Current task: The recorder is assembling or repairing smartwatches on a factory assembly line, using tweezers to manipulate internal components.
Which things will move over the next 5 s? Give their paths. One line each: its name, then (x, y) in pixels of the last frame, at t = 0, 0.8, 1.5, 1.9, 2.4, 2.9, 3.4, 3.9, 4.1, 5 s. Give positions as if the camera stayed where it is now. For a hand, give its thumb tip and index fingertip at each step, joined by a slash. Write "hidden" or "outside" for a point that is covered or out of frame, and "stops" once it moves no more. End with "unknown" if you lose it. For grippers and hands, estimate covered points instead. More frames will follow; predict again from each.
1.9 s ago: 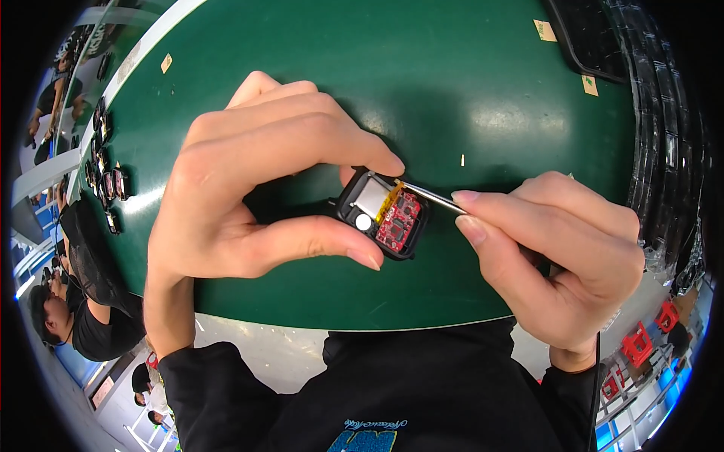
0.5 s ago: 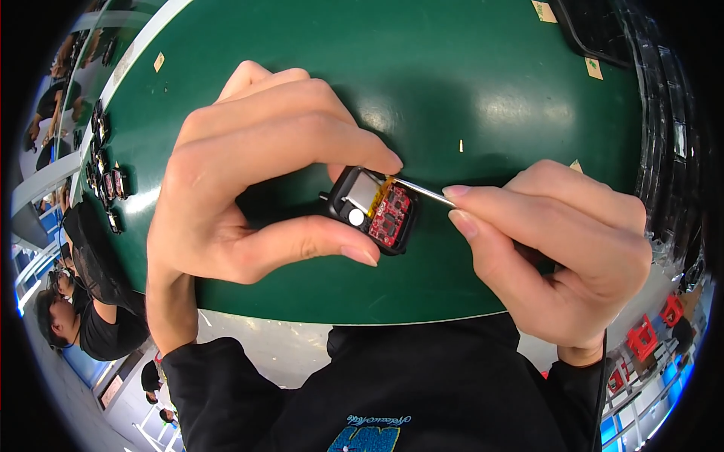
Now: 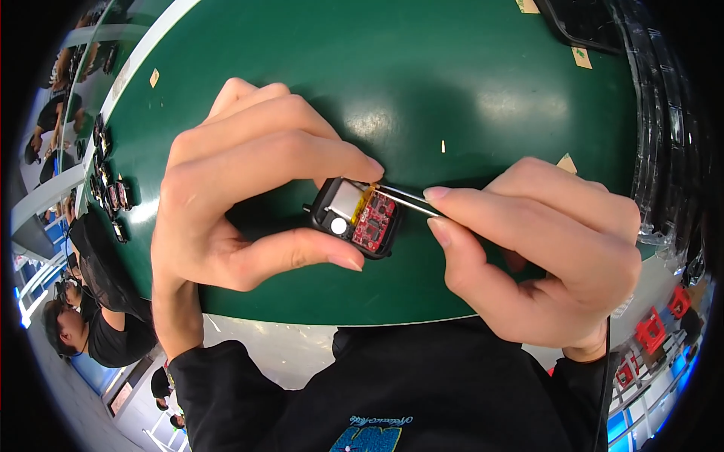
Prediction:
metal tweezers: (413, 201) (420, 202) (423, 204) (414, 210) (431, 189) hidden hidden hidden hidden (493, 195)
open smartwatch with red circuit board: (356, 217) (365, 220) (366, 223) (354, 222) (367, 204) (609, 167) hidden hidden hidden hidden
open smartwatch with red circuit board: hidden hidden hidden (135, 12) (135, 12) (135, 12) (135, 12) (135, 12) (135, 12) (309, 38)
left hand: (354, 294)/(344, 166) (358, 303)/(353, 167) (359, 298)/(354, 173) (351, 291)/(346, 173) (356, 233)/(358, 155) (588, 236)/(647, 59) unknown
right hand: (468, 211)/(444, 193) (477, 218)/(452, 195) (477, 216)/(455, 196) (473, 221)/(453, 202) (475, 206)/(471, 179) (462, 195)/(454, 169) (430, 180)/(403, 142) (424, 189)/(419, 139) (434, 200)/(428, 154) (468, 187)/(473, 159)

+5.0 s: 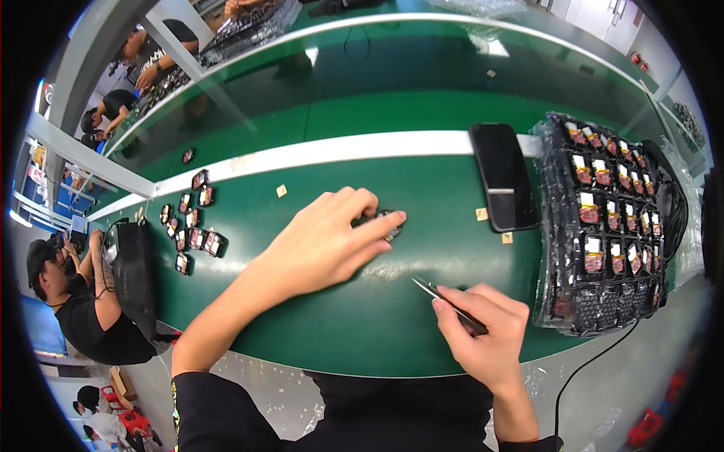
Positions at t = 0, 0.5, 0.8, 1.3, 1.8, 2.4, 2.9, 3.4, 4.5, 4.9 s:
metal tweezers: (450, 306) (455, 309) (437, 310) (424, 303) (420, 298) (422, 295) (419, 300) stops
open smartwatch with red circuit board: (386, 225) (382, 256) (398, 303) (397, 304) (395, 300) (395, 298) (392, 303) stops
left hand: (379, 246)/(395, 210) (370, 286)/(385, 241) (385, 333)/(400, 280) (380, 336)/(394, 278) (379, 334)/(392, 273) (381, 338)/(390, 274) (376, 338)/(390, 279) stops
right hand: (439, 303)/(442, 289) (444, 309)/(446, 294) (445, 315)/(442, 299) (443, 313)/(436, 298) (440, 309)/(435, 296) (442, 310)/(437, 290) (441, 312)/(434, 295) (442, 314)/(433, 299) stops

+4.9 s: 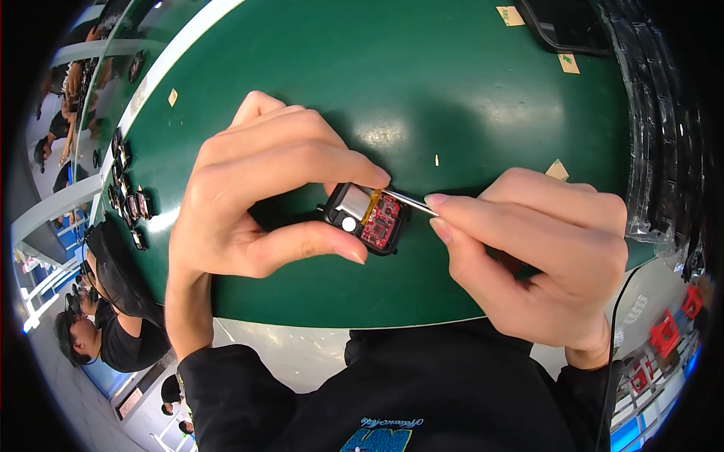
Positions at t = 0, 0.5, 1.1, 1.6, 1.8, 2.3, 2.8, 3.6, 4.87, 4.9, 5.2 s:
metal tweezers: (419, 205) (412, 204) (454, 177) (479, 211) (453, 203) (482, 205) (486, 204) (494, 202) (420, 194) stops
open smartwatch with red circuit board: (136, 66) (136, 66) (136, 66) (136, 66) (136, 66) (136, 66) (133, 16) (301, 150) (375, 207) (374, 207) (369, 213)
left hand: (363, 280)/(355, 173) (355, 273)/(353, 174) (358, 233)/(366, 164) unknown
right hand: (463, 217)/(445, 203) (456, 220)/(438, 201) (480, 203)/(481, 171) (462, 216)/(451, 197) (445, 203)/(434, 177) (461, 204)/(459, 182) (461, 197)/(462, 170) (481, 202)/(480, 173) (464, 213)/(448, 186) stops

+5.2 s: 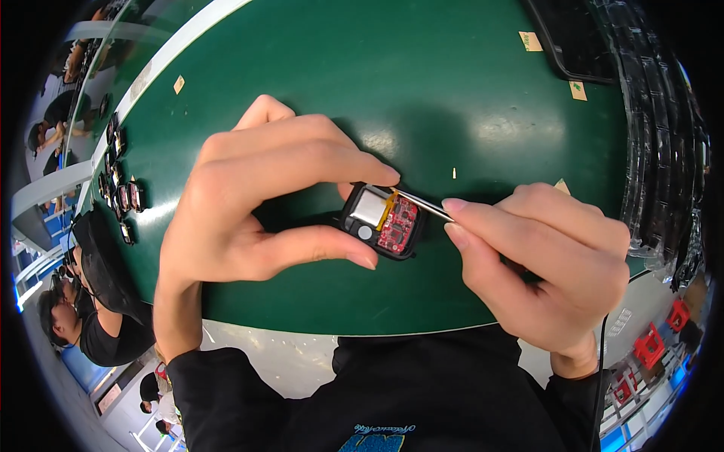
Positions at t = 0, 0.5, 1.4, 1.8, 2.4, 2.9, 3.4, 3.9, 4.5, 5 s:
metal tweezers: (431, 208) (428, 215) (463, 191) (481, 212) (503, 222) (506, 213) (513, 206) (506, 207) (470, 230) (445, 213)
open smartwatch with red circuit board: (384, 220) (379, 228) (354, 191) hidden hidden hidden hidden hidden hidden hidden
open smartwatch with red circuit board: (104, 104) (104, 104) (104, 104) (104, 104) (104, 104) (121, 78) (324, 149) (338, 166) (393, 225) (387, 221)
left hand: (360, 281)/(368, 173) (359, 287)/(367, 184) (326, 225)/(329, 146) unknown
right hand: (472, 222)/(462, 202) (468, 228)/(453, 210) (477, 224)/(480, 204) (475, 217)/(469, 197) (480, 215)/(481, 192) (485, 205)/(488, 181) (500, 200)/(505, 172) (495, 208)/(499, 176) (486, 236)/(476, 213) (478, 232)/(468, 203)

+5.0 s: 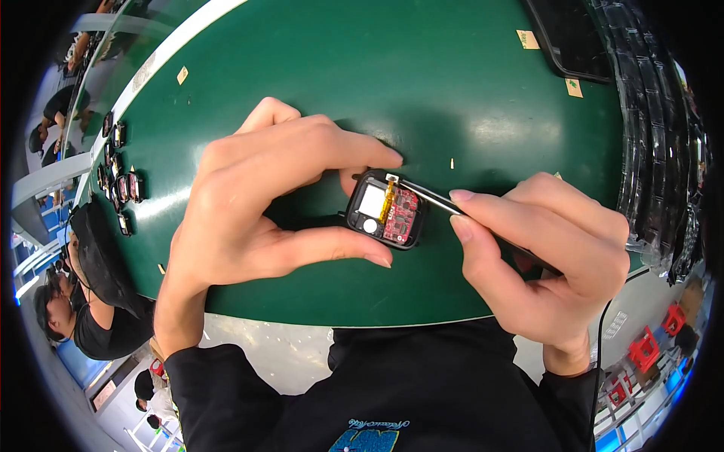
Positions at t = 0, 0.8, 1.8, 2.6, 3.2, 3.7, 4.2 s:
metal tweezers: (442, 202) (432, 207) (472, 214) (467, 196) (487, 210) (493, 205) (496, 210)
open smartwatch with red circuit board: (386, 209) (379, 217) (377, 209) (701, 254) (695, 249) hidden hidden
open smartwatch with red circuit board: (120, 133) (120, 133) (120, 133) (120, 133) (159, 125) (229, 118) (350, 174)
left hand: (368, 271)/(377, 162) (356, 278)/(375, 172) (366, 266)/(377, 177) (676, 251)/(704, 228) (151, 102)/(131, 88) (259, 139)/(246, 86) (332, 216)/(350, 138)
right hand: (475, 222)/(465, 192) (472, 222)/(457, 201) (484, 219)/(476, 201) (462, 202)/(454, 185) (471, 207)/(471, 187) (483, 197)/(486, 177) (483, 207)/(486, 180)

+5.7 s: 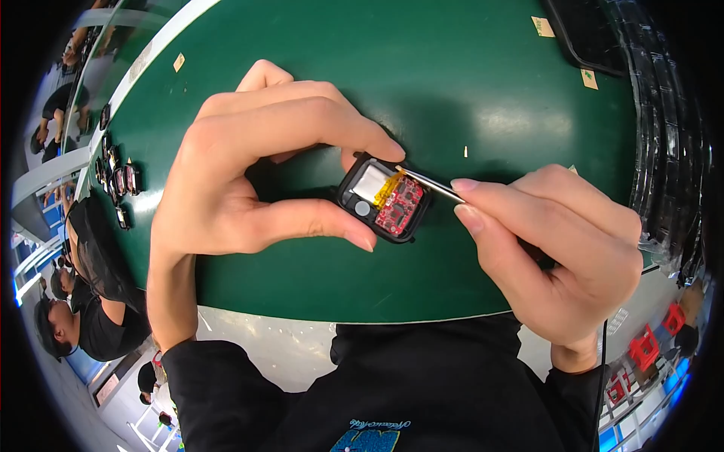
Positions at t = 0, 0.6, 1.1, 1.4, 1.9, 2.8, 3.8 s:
metal tweezers: (440, 189) (440, 194) (452, 204) (445, 199) (434, 203) (448, 233) hidden
open smartwatch with red circuit board: (385, 199) (382, 199) (394, 213) (399, 212) (378, 210) (554, 118) (319, 39)
left hand: (352, 269)/(368, 152) (351, 270)/(370, 156) (358, 276)/(377, 172) (362, 280)/(379, 169) (362, 271)/(373, 168) (656, 239)/(702, 211) (140, 98)/(136, 88)
right hand: (478, 207)/(471, 180) (478, 209)/(465, 188) (481, 217)/(470, 189) (482, 217)/(470, 190) (483, 220)/(469, 198) (462, 275)/(473, 257) (501, 228)/(508, 234)

